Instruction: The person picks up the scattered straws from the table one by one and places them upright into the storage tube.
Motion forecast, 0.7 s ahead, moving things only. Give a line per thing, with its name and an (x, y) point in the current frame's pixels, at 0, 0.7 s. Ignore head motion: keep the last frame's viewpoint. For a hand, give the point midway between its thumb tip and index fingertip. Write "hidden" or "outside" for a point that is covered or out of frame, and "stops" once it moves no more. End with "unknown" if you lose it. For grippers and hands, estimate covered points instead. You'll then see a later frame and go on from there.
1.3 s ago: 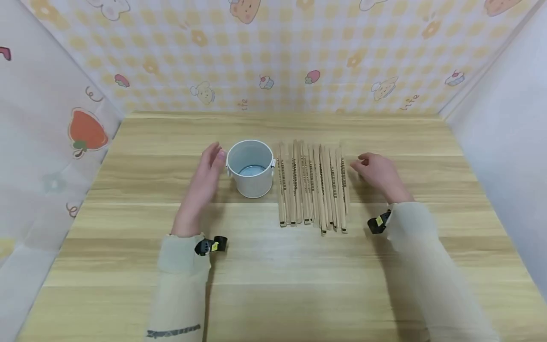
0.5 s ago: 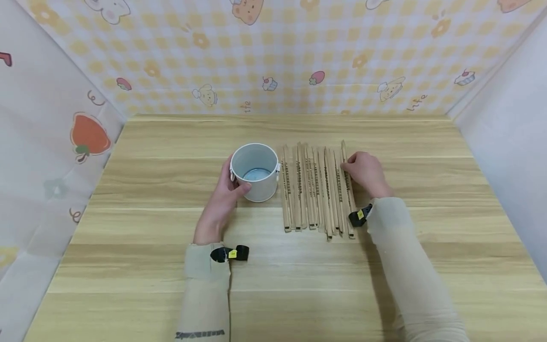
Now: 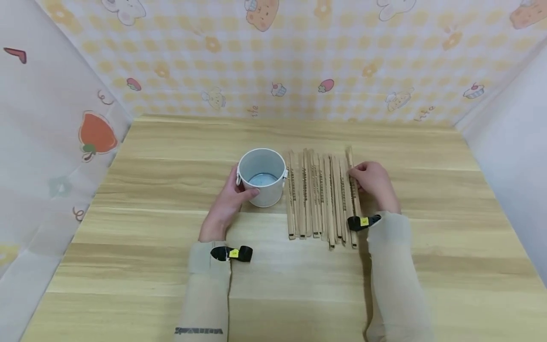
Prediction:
paper-wrapped straw: (354, 194) (370, 160)
right hand: (350, 172) (375, 138)

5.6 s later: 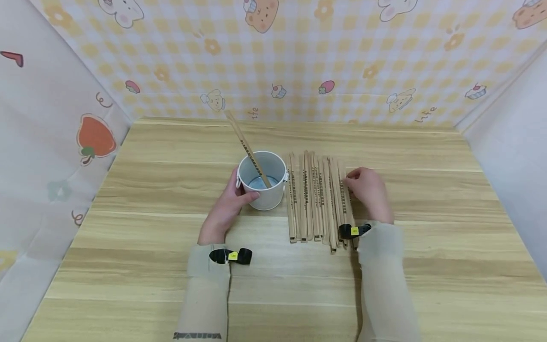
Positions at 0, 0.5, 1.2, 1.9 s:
paper-wrapped straw: (349, 204) (347, 203) (362, 194) (366, 145)
right hand: (344, 179) (345, 187) (361, 174) (370, 128)

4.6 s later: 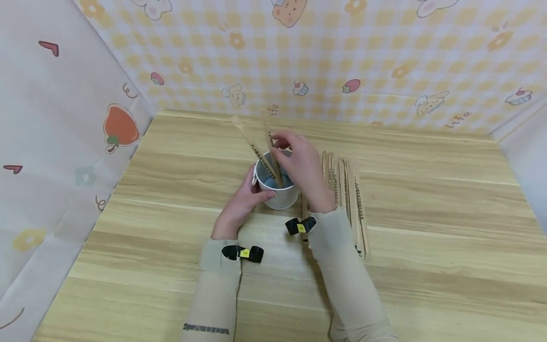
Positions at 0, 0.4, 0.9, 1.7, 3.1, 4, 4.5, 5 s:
paper-wrapped straw: (361, 209) (361, 209) (361, 209) (361, 209) (367, 203) (382, 159) (367, 135) (323, 130)
right hand: (269, 141) (282, 134) (316, 140) (358, 162) (366, 178) (383, 141) (376, 116) (326, 118)

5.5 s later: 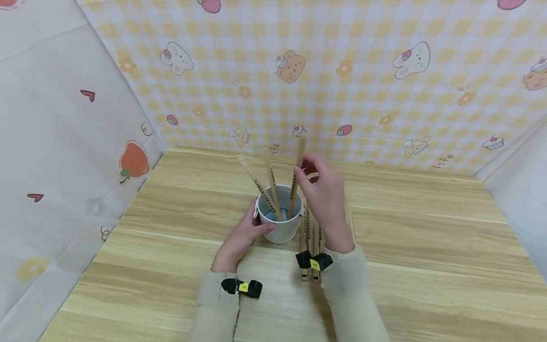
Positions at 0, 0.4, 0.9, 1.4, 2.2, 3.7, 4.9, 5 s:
paper-wrapped straw: (297, 178) (289, 183) (286, 180) (276, 182) stops
paper-wrapped straw: (351, 238) (351, 238) (351, 238) (351, 238) (351, 238) (351, 237) (362, 224) (362, 222)
right hand: (293, 165) (285, 172) (283, 174) (295, 171) (349, 183) (346, 214) (355, 199) (355, 199)

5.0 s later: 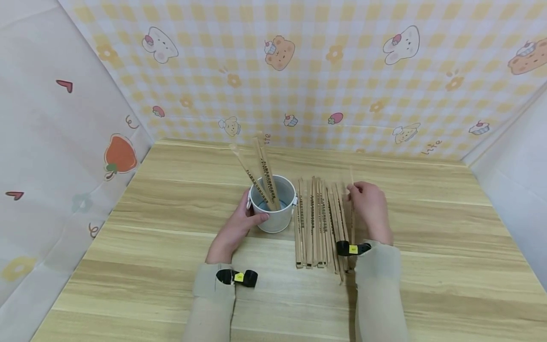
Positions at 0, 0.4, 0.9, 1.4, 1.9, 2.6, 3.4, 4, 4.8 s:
paper-wrapped straw: (354, 211) (359, 197) (365, 169) (324, 153) (291, 168) (283, 171) (272, 171) stops
right hand: (347, 188) (354, 176) (366, 151) (320, 145) (286, 158) (278, 170) (309, 165) (333, 177) (339, 191)

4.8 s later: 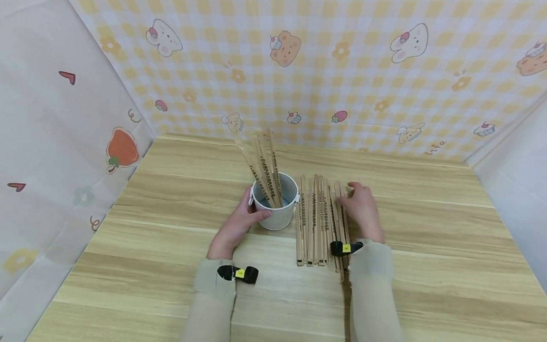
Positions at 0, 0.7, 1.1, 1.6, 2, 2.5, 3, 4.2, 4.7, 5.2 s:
paper-wrapped straw: (344, 225) (344, 218) (345, 221) (343, 219) (351, 211) (360, 177) (370, 158) (299, 165) (295, 169) (294, 169)
right hand: (342, 190) (339, 202) (344, 204) (344, 201) (352, 186) (362, 157) (371, 146) (295, 159) (291, 164) (290, 167)

